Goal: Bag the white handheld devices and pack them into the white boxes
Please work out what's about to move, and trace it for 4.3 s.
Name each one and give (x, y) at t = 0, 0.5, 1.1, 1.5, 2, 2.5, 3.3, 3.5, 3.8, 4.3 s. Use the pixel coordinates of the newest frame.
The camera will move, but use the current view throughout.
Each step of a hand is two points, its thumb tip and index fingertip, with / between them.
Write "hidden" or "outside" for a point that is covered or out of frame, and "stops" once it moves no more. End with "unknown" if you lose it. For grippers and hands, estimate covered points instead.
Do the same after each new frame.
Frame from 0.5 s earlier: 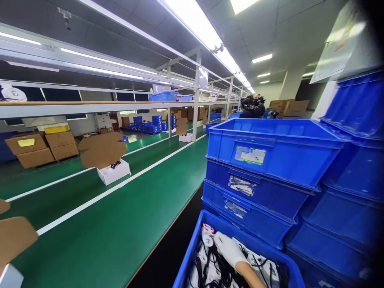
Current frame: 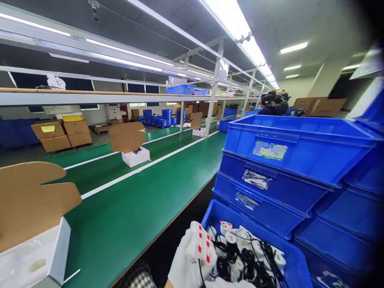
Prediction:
white device with black cord: (200, 246) (141, 269) (128, 272) (124, 262) (113, 250) (89, 285) (72, 282) outside outside (46, 280)
clear plastic bag: (27, 260) (27, 260) (27, 260) (27, 260) (27, 260) (27, 260) (27, 260) (24, 264) (34, 261) (14, 261)
left hand: (191, 227)/(202, 228) (122, 267)/(159, 249) (108, 265)/(149, 248) (121, 260)/(139, 235) (86, 242)/(102, 222) (79, 278)/(94, 245) outside (12, 256)/(4, 254) (22, 259)/(15, 265) outside

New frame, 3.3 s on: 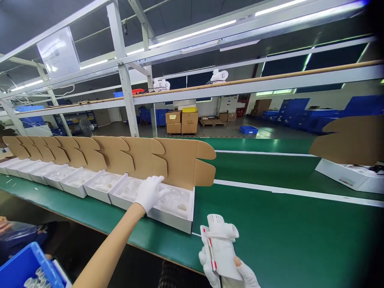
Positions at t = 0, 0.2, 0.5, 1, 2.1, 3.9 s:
white device with black cord: (221, 248) (209, 240) (194, 230) (202, 225) (223, 219) (257, 241)
clear plastic bag: (172, 198) (175, 196) (184, 201) (182, 194) (217, 211) (253, 241)
left hand: (164, 186)/(162, 181) (176, 189)/(172, 184) (187, 197)/(183, 197) (183, 217)/(192, 216) (205, 227)/(204, 234) (306, 279)/(269, 228)

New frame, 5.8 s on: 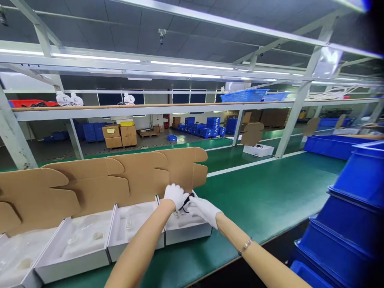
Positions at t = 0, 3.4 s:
left hand: (189, 196)/(185, 195) (210, 271)/(234, 279)

